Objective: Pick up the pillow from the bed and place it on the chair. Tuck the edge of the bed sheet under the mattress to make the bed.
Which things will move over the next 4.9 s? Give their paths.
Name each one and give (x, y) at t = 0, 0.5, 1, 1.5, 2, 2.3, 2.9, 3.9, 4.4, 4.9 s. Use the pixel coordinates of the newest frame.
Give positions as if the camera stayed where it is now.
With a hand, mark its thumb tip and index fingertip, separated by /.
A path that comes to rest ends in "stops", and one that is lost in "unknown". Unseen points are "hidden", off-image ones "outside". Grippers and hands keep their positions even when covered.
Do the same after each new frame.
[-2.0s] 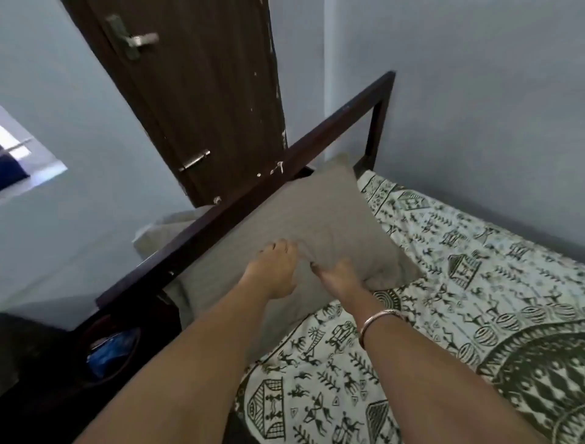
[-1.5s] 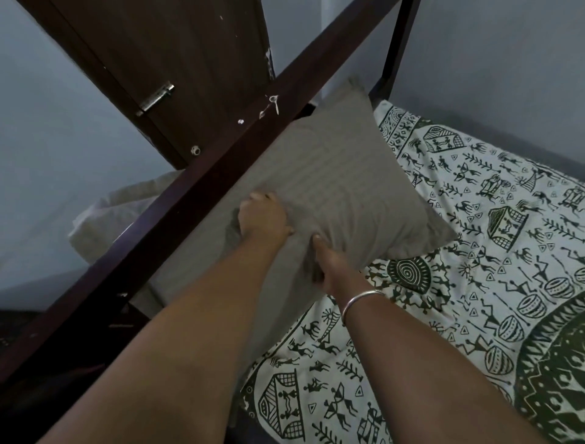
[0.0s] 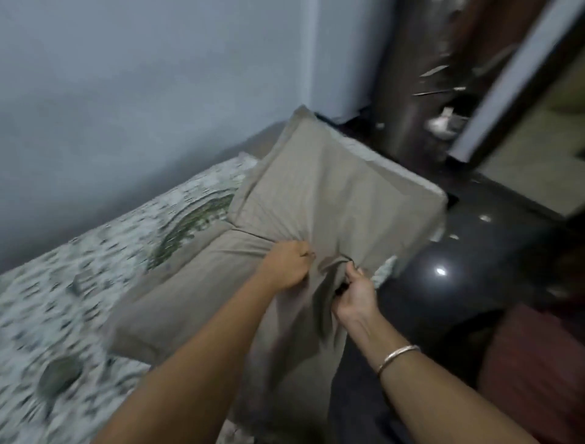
grey-beige pillow: (292, 256) (567, 293) outside outside outside outside hidden hidden hidden hidden
green and white patterned bed sheet: (155, 238) (155, 238) (155, 238) (155, 238) (155, 238) (155, 238) (155, 238) (155, 238) (155, 238) (67, 387)
left hand: (312, 252)/(302, 266) outside outside outside (528, 272)/(514, 244) (399, 271)/(379, 243) (239, 314)/(206, 283) (150, 369)/(104, 350) outside outside
right hand: (345, 264)/(342, 260) outside outside outside (533, 237)/(535, 240) (380, 241)/(379, 241) (228, 295)/(232, 279) (113, 372)/(121, 355) outside outside

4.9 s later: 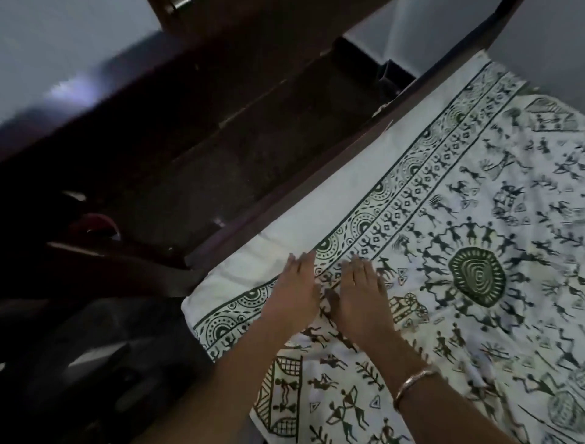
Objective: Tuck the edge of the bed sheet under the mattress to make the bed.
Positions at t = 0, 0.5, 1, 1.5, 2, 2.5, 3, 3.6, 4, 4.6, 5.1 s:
green and white patterned bed sheet: (448, 284) (365, 275) (341, 281) (341, 287) (398, 263) (428, 221) (446, 208) (471, 194) (477, 186) (473, 177) (476, 173)
left hand: (317, 280)/(313, 246) (273, 263)/(265, 233) (251, 296)/(230, 273) (259, 294)/(250, 266) (325, 235)/(325, 209) (376, 193)/(372, 160) (401, 165)/(398, 132) (443, 130)/(450, 96) (453, 126)/(454, 82) (470, 116)/(445, 81) (467, 122)/(454, 76)
right hand: (329, 284)/(346, 253) (274, 258)/(279, 223) (255, 278)/(263, 242) (265, 268)/(277, 237) (341, 219)/(364, 191) (377, 182)/(399, 157) (400, 152)/(423, 129) (441, 129)/(456, 102) (458, 109)/(467, 86) (446, 86)/(449, 72) (447, 83)/(465, 60)

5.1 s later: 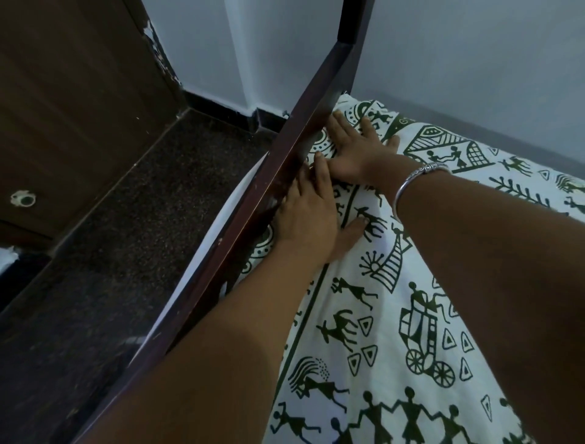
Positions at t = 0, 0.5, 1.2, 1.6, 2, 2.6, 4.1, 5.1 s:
green and white patterned bed sheet: (411, 293) (421, 312) (441, 340) (425, 393) outside outside outside outside
left hand: (365, 213)/(316, 148) (348, 218)/(331, 160) outside/(226, 375) outside outside outside outside unknown
right hand: (313, 153)/(327, 112) (340, 195)/(346, 159) outside/(254, 362) outside outside outside unknown

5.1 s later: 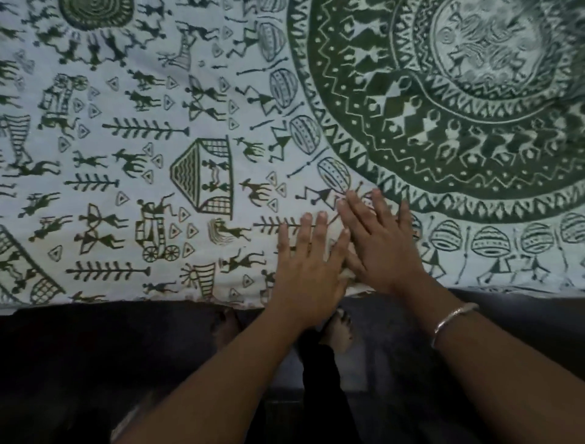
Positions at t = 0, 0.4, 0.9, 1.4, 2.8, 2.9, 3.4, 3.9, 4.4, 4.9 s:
green and white patterned bed sheet: (347, 137) (410, 119) (409, 82) (406, 87) (466, 122) (466, 122) (466, 122) outside outside outside
left hand: (344, 276)/(336, 231) (442, 262)/(423, 209) (537, 260)/(523, 213) outside outside outside outside outside outside outside
right hand: (337, 243)/(343, 204) (425, 235)/(430, 203) (550, 223)/(560, 188) outside outside outside outside outside outside outside

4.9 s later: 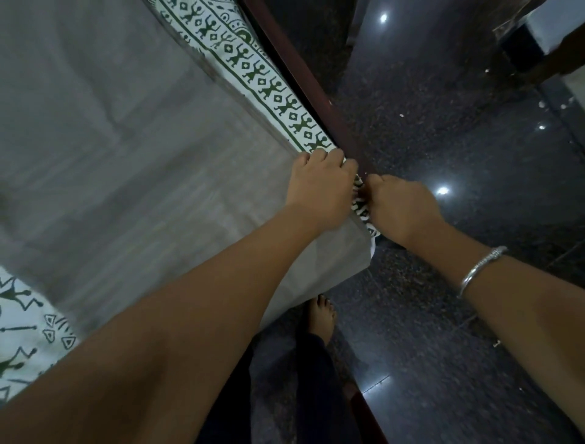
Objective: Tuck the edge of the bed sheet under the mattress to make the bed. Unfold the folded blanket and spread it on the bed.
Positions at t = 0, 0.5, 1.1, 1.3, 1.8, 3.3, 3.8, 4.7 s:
green and white patterned bed sheet: (265, 87) (269, 89) outside stops
grey-brown folded blanket: (142, 165) (142, 165) (143, 174) (143, 190) (150, 193) outside (11, 18) outside
left hand: (352, 182)/(346, 162) (339, 231)/(328, 194) (269, 272)/(255, 230) (216, 298)/(186, 273) (112, 312)/(111, 321) outside outside outside
right hand: (371, 187)/(374, 186) (355, 190)/(368, 187) (314, 224)/(340, 193) (280, 234)/(297, 228) (119, 136)/(110, 159) (50, 44)/(89, 29) (101, 23)/(155, 12) (27, 65)/outside

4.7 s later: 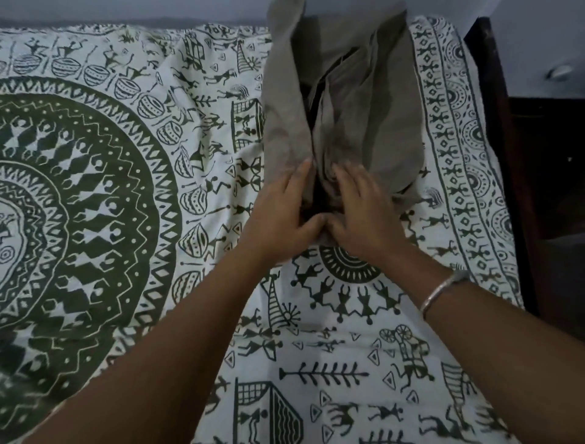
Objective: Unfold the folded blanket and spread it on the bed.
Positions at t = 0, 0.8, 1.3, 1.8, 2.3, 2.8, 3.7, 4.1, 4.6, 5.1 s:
green and white patterned bed sheet: (155, 220) (214, 317) (247, 321) (245, 326) (250, 333) (249, 338) (213, 303) (235, 306) (254, 318) (264, 318)
grey-brown folded blanket: (340, 114) (312, 199) stops
left hand: (328, 212)/(304, 156) outside/(350, 397) outside outside outside outside (436, 322)/(414, 291) (436, 307)/(432, 296) (513, 322)/(500, 315) (537, 318)/(506, 269)
right hand: (325, 211)/(338, 162) (374, 432)/(374, 369) outside outside outside outside (459, 306)/(481, 291) (492, 301)/(491, 294) (526, 284)/(515, 283) (519, 264)/(523, 253)

